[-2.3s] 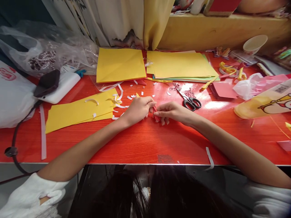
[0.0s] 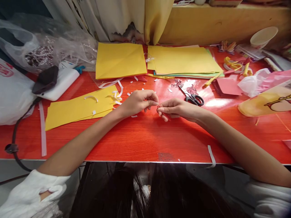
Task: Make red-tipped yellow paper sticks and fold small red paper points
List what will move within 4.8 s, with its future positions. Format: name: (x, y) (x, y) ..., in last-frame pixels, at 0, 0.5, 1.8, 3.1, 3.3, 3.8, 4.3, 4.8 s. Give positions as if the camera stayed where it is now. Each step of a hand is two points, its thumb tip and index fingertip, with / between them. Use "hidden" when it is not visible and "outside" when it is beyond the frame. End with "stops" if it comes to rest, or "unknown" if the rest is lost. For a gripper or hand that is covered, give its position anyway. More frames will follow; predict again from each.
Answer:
small folded red paper point: (159, 107) (156, 107) (157, 108) (155, 108) (155, 107) (156, 100) stops
left hand: (158, 104)/(157, 105) (155, 89)/(153, 99) (159, 99)/(152, 106) (157, 102)/(158, 98) (157, 101)/(158, 96) (159, 104)/(158, 99) (158, 104)/(160, 102) (158, 104)/(154, 107)
right hand: (157, 109)/(159, 117) (155, 109)/(159, 117) (156, 115)/(160, 120) (155, 110)/(157, 115) (157, 111)/(158, 116) (156, 109)/(158, 112) stops

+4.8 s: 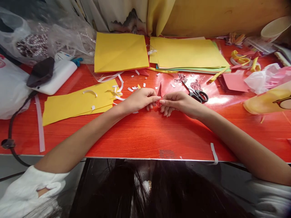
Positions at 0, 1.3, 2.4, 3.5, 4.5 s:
small folded red paper point: (159, 96) (160, 104) stops
left hand: (161, 99)/(156, 103) (163, 100)/(159, 102) (157, 92)/(155, 100) (162, 101)/(154, 104) (166, 94)/(150, 102)
right hand: (159, 102)/(161, 108) (158, 109)/(159, 115) (157, 112)/(163, 118) (157, 111)/(160, 118) (158, 111)/(163, 120)

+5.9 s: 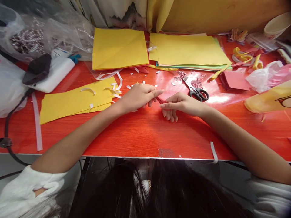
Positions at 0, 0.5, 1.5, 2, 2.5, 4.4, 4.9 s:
small folded red paper point: (161, 101) (158, 99) (157, 95) (158, 102) (156, 100) hidden (146, 96)
left hand: (166, 88)/(153, 101) (162, 84)/(149, 98) (159, 88)/(158, 88) (160, 100)/(154, 103) (155, 95)/(146, 101) (161, 108)/(160, 87) (150, 75)/(150, 68)
right hand: (160, 107)/(166, 117) (159, 106)/(162, 117) (158, 98)/(154, 102) (154, 104)/(156, 113) (154, 103)/(156, 111) unknown

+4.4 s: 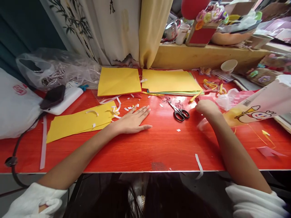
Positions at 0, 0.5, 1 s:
left hand: (151, 126)/(150, 110) (142, 102)/(142, 96) (141, 103)/(144, 100)

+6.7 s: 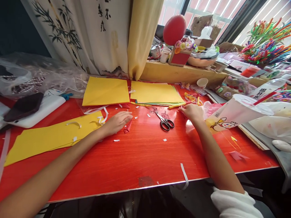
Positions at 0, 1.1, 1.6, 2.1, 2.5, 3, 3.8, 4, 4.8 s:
pinkish-red paper square: (184, 109) (184, 111) (186, 110) (174, 106) (142, 121) (140, 120) (141, 118) (144, 120) (142, 130)
left hand: (131, 118)/(133, 117) (132, 118)/(133, 117) (132, 118)/(133, 117) (131, 116)/(133, 114) (138, 120)/(141, 118) (137, 119)/(141, 115) (133, 122)/(141, 109) (135, 126)/(147, 116) (139, 121)/(139, 122)
right hand: (180, 108)/(184, 110) (187, 107)/(189, 109) (187, 109)/(188, 114) (182, 100)/(178, 102) (148, 117)/(147, 119) (144, 121)/(143, 125) (151, 115)/(141, 112) (145, 120)/(138, 115) (139, 126)/(134, 126)

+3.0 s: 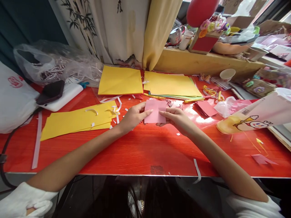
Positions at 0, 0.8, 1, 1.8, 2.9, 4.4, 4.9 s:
pinkish-red paper square: (155, 111) (158, 108) (161, 111) (158, 121) (159, 124) (159, 134) (163, 125)
left hand: (153, 110)/(156, 106) (149, 112)/(158, 99) (150, 117)/(165, 107) (156, 111)/(155, 112) (158, 112)/(154, 114) (161, 123)/(157, 127) (163, 128)/(157, 133)
right hand: (160, 112)/(158, 117) (170, 106)/(159, 102) (163, 111)/(155, 105) (156, 116)/(149, 117) (157, 117)/(150, 121) (158, 119)/(159, 121) (163, 112)/(164, 115)

